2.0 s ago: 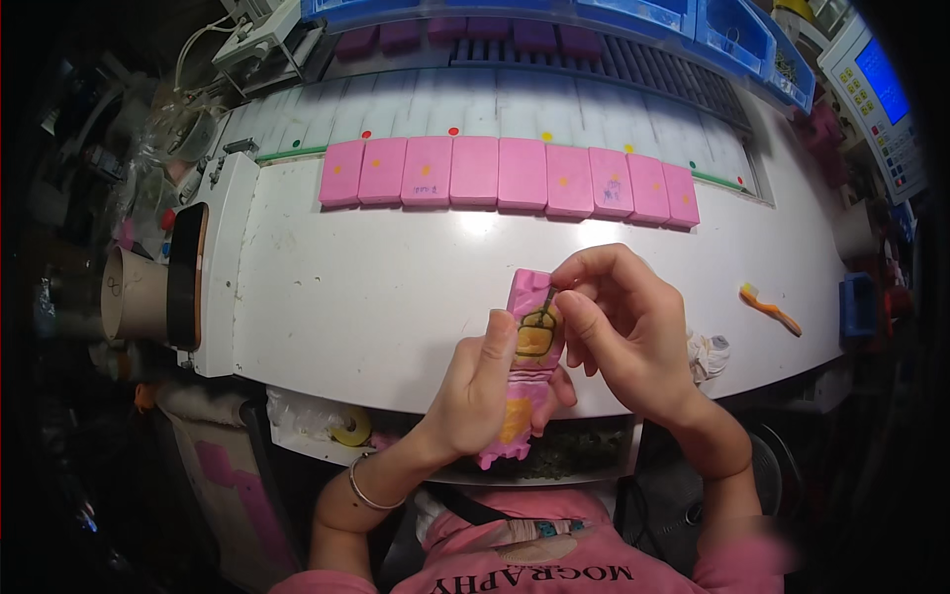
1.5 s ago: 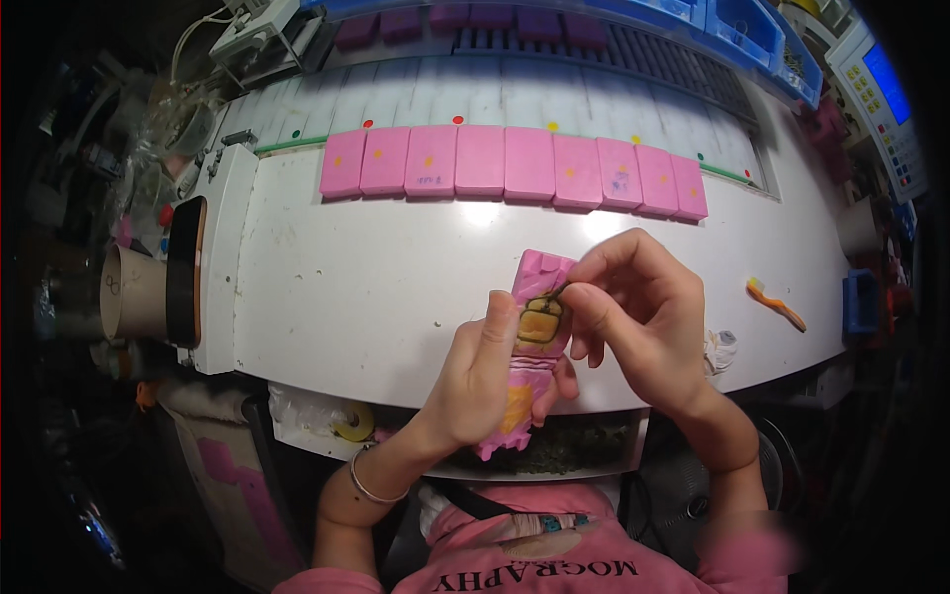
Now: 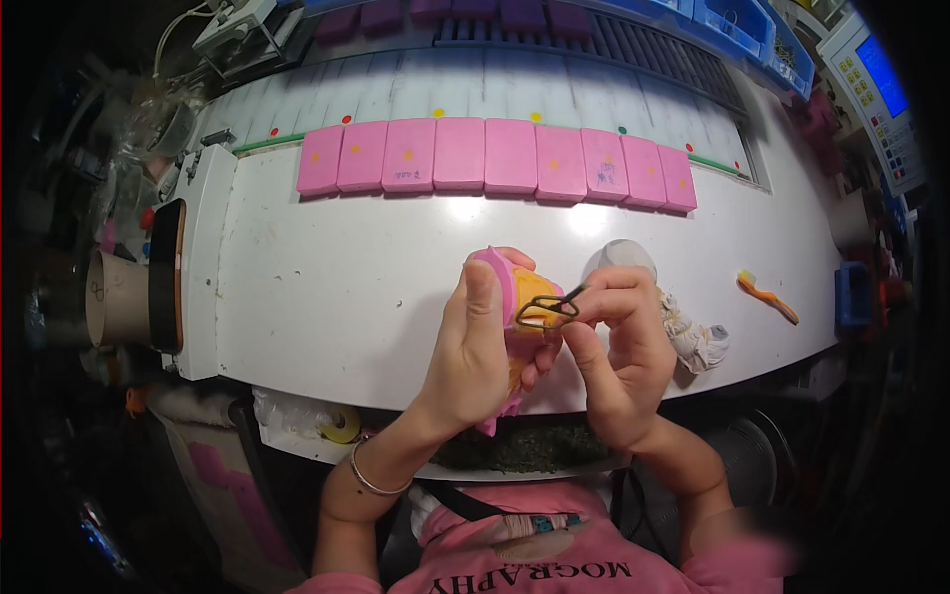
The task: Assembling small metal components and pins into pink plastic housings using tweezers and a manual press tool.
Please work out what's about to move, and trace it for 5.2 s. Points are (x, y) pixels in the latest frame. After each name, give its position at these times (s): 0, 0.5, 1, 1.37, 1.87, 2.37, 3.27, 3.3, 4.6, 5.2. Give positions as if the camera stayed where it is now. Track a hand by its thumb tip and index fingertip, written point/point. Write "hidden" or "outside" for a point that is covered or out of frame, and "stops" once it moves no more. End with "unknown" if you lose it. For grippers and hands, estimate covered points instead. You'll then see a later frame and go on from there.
pink rubber mold: (522, 330) (535, 344) (520, 361) (542, 384) (533, 397) (523, 405) (551, 324) (568, 325) (533, 291) (522, 313)
green wax loop piece: (549, 309) (573, 312) (553, 330) (558, 319) (540, 342) (540, 346) hidden hidden hidden hidden
white cloth powder pouch: (665, 304) (665, 304) (665, 304) (665, 304) (665, 304) (665, 304) (665, 304) (665, 304) (608, 301) (606, 282)
left hand: (461, 255)/(533, 273) (513, 272)/(565, 305) (511, 280)/(550, 361) (565, 343)/(563, 323) (557, 360)/(554, 345) (557, 369)/(553, 353) (471, 234)/(544, 253) (492, 236)/(566, 261) (498, 228)/(560, 266) (463, 251)/(552, 266)
right hand: (563, 332)/(576, 307) (541, 319)/(545, 308) (573, 314)/(565, 310) (585, 305)/(564, 299) (582, 361)/(591, 341) (580, 400)/(581, 403) (635, 303)/(608, 284) (629, 306)/(605, 270) (624, 381)/(579, 314) (637, 342)/(606, 267)

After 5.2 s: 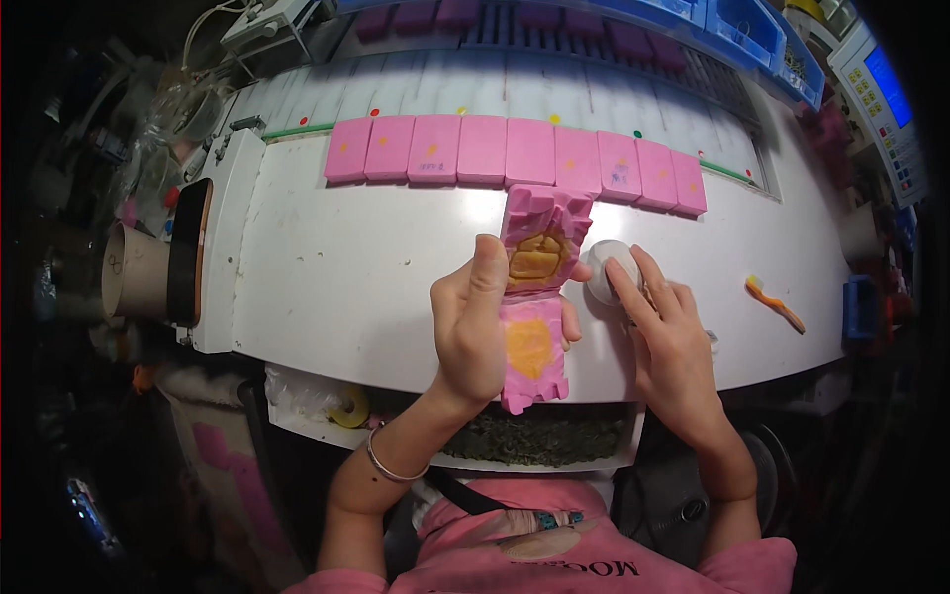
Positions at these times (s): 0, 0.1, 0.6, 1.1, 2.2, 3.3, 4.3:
pink rubber mold: (536, 297) (537, 299) (570, 303) (425, 233) (282, 79) hidden hidden
white cloth powder pouch: (617, 279) (615, 279) (633, 301) stops
left hand: (483, 234)/(566, 255) (472, 234)/(567, 265) (558, 316)/(556, 266) (393, 206)/(444, 237) (376, 80)/(363, 63) (545, 80)/(524, 63) (268, 453)/(226, 454)
right hand: (646, 339)/(618, 262) (635, 340)/(616, 260) (582, 324)/(591, 283) (496, 275)/(499, 232) (469, 330)/(455, 321) (473, 336)/(460, 334) (491, 293)/(488, 286)

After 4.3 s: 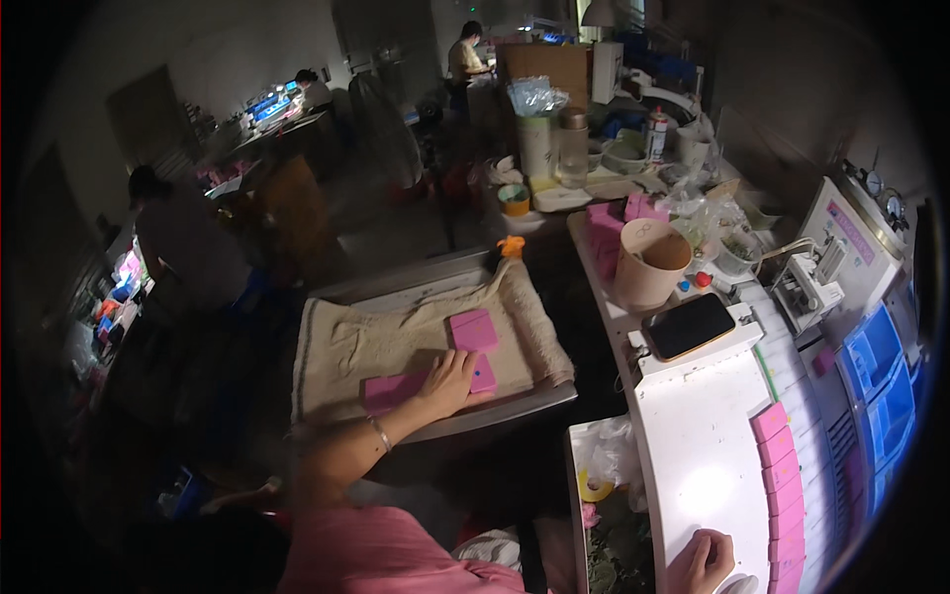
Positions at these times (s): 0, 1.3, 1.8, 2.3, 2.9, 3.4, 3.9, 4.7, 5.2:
pink rubber mold with blue dot: (478, 377) (751, 564) (741, 579) (742, 585) (724, 568) (715, 576) (718, 576) (750, 558) (747, 554)
pink rubber mold with handwriting: (475, 368) (735, 500) stops
left hand: (493, 395)/(478, 350) (753, 555)/(746, 569) (749, 568)/(732, 586) (749, 570)/(730, 587) (748, 521)/(734, 565) (750, 535)/(722, 585) (754, 538)/(718, 589) (780, 526)/(760, 555) (774, 522)/(754, 550)
right hand: (703, 541)/(702, 536) (727, 585)/(787, 557) outside/(766, 578) outside/(764, 585) outside (757, 570)/(763, 562) (747, 569)/(744, 573) (770, 559)/(759, 544) (743, 574)/(758, 570)

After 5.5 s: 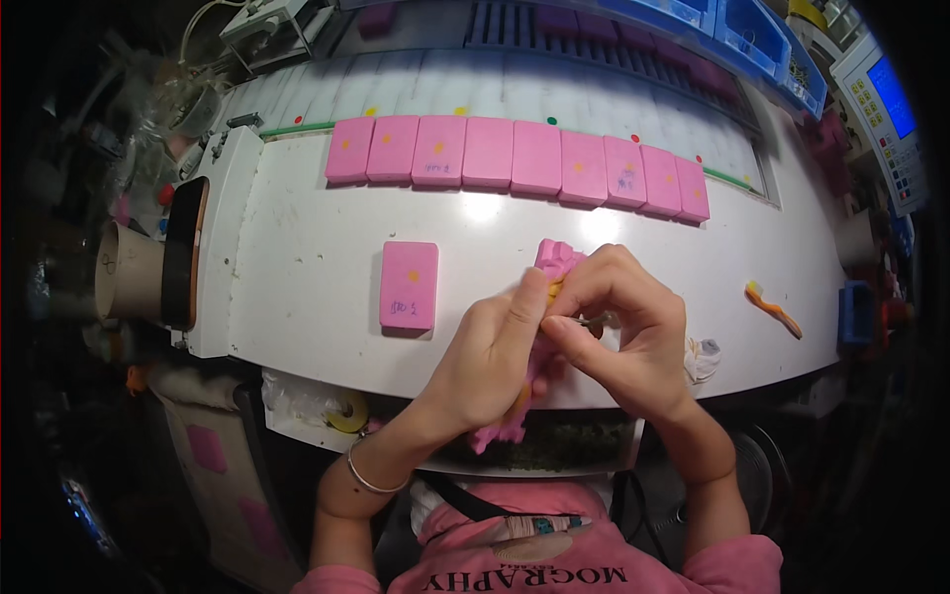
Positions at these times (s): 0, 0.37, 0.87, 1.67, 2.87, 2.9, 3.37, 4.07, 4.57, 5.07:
pink rubber mold with blue dot: (534, 349) (558, 389) (576, 386) (582, 422) (647, 319) (649, 314) (542, 309) (551, 314) (561, 275) (559, 295)
green wax loop piece: (588, 321) (589, 319) (598, 317) (553, 342) hidden hidden hidden hidden hidden hidden
white cloth powder pouch: (695, 356) (695, 356) (695, 356) (695, 356) (695, 356) (695, 356) (625, 278) (631, 269) (630, 278) (630, 278)
left hand: (531, 266)/(573, 328) (543, 279)/(569, 359) (541, 296)/(575, 355) (567, 360)/(567, 344) (475, 212)/(550, 235) (478, 213)/(553, 236) (477, 223)/(548, 271) (492, 220)/(562, 260) (470, 226)/(548, 244) (560, 316)/(562, 241)
right hand: (553, 328)/(558, 314) (559, 332)/(556, 325) (585, 322)/(574, 332) (594, 360)/(605, 331) (629, 284)/(606, 265) (599, 331)/(583, 295) (636, 344)/(613, 273) (640, 341)/(631, 261) (608, 350)/(606, 262) (557, 321)/(566, 280)

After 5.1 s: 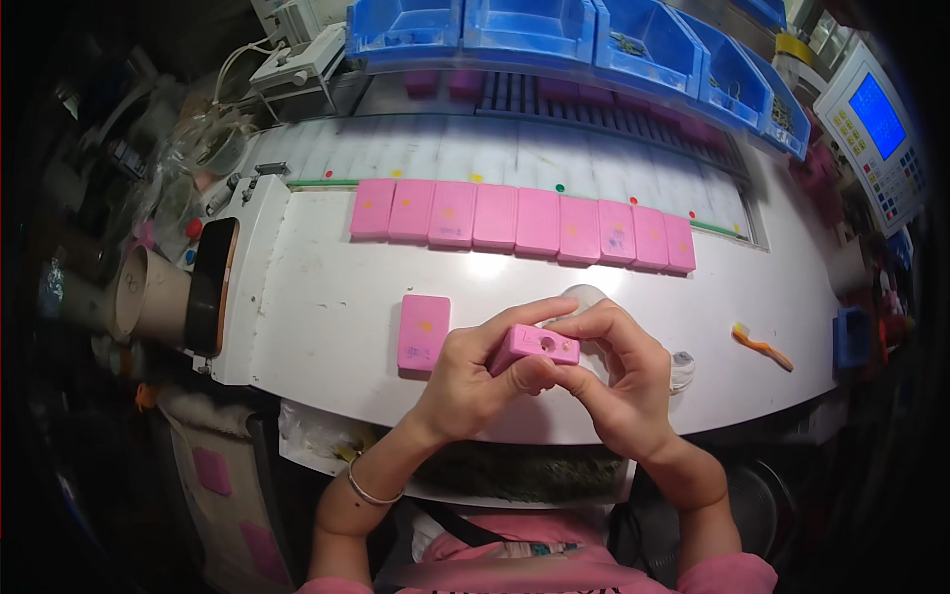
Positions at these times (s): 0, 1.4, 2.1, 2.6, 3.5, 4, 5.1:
pink rubber mold with blue dot: (537, 349) (299, 133) hidden hidden hidden hidden hidden
pink rubber mold with handwriting: (423, 333) (509, 343) (527, 408) (529, 417) (555, 375) (543, 358) (525, 425)
green wax loop piece: hidden hidden (532, 370) (541, 384) (575, 385) (561, 372) (592, 358)
left hand: (551, 364)/(555, 301) (526, 347)/(530, 350) (478, 348)/(559, 381) (503, 360)/(570, 396) (533, 407)/(561, 327) (509, 334)/(548, 334) (534, 376)/(551, 380)
right hand: (550, 368)/(558, 334) (507, 393)/(531, 313) (565, 380)/(561, 345) (559, 369)/(567, 362) (578, 323)/(532, 341) (578, 383)/(586, 366) (607, 354)/(576, 348)

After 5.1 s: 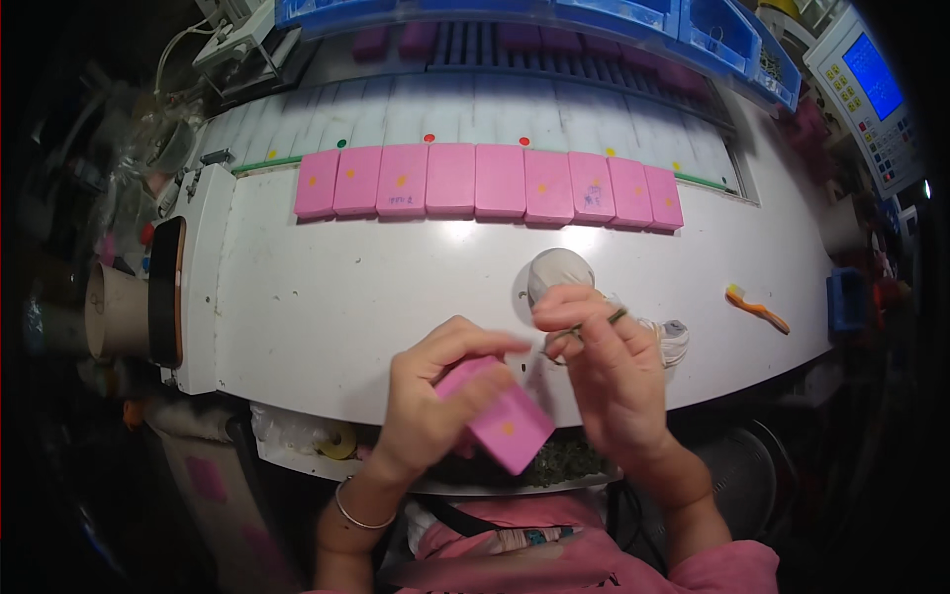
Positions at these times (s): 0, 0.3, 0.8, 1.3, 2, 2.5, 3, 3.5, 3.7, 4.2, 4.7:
pink rubber mold with handwriting: (499, 416) (510, 410) (510, 424) (536, 390) (535, 331) (483, 326) (512, 336) (497, 303) (492, 286) (506, 327) (267, 138)
green wax loop piece: (572, 336) (519, 351) (516, 369) (557, 338) hidden hidden hidden hidden hidden hidden hidden
white cloth powder pouch: (582, 290) (582, 290) (582, 290) (582, 290) (582, 290) (575, 276) (546, 283) (535, 345) (597, 302) (605, 310) (605, 310)
left hand: (503, 360)/(526, 360) (531, 374)/(533, 358) (535, 388)/(536, 373) (567, 360)/(557, 343) (449, 242)/(539, 265) (432, 261)/(515, 297) (473, 257)/(537, 306) (452, 266)/(501, 275) (428, 268)/(499, 284) (488, 330)/(490, 284) (275, 143)/(284, 152)
right hand: (590, 329)/(551, 325) (552, 362)/(534, 320) (562, 382)/(563, 373) (586, 352)/(579, 359) (593, 326)/(571, 308) (623, 349)/(595, 264) (580, 339)/(534, 289) (597, 397)/(538, 341) (598, 350)/(577, 276) (521, 334)/(521, 293) (452, 298)/(442, 250)

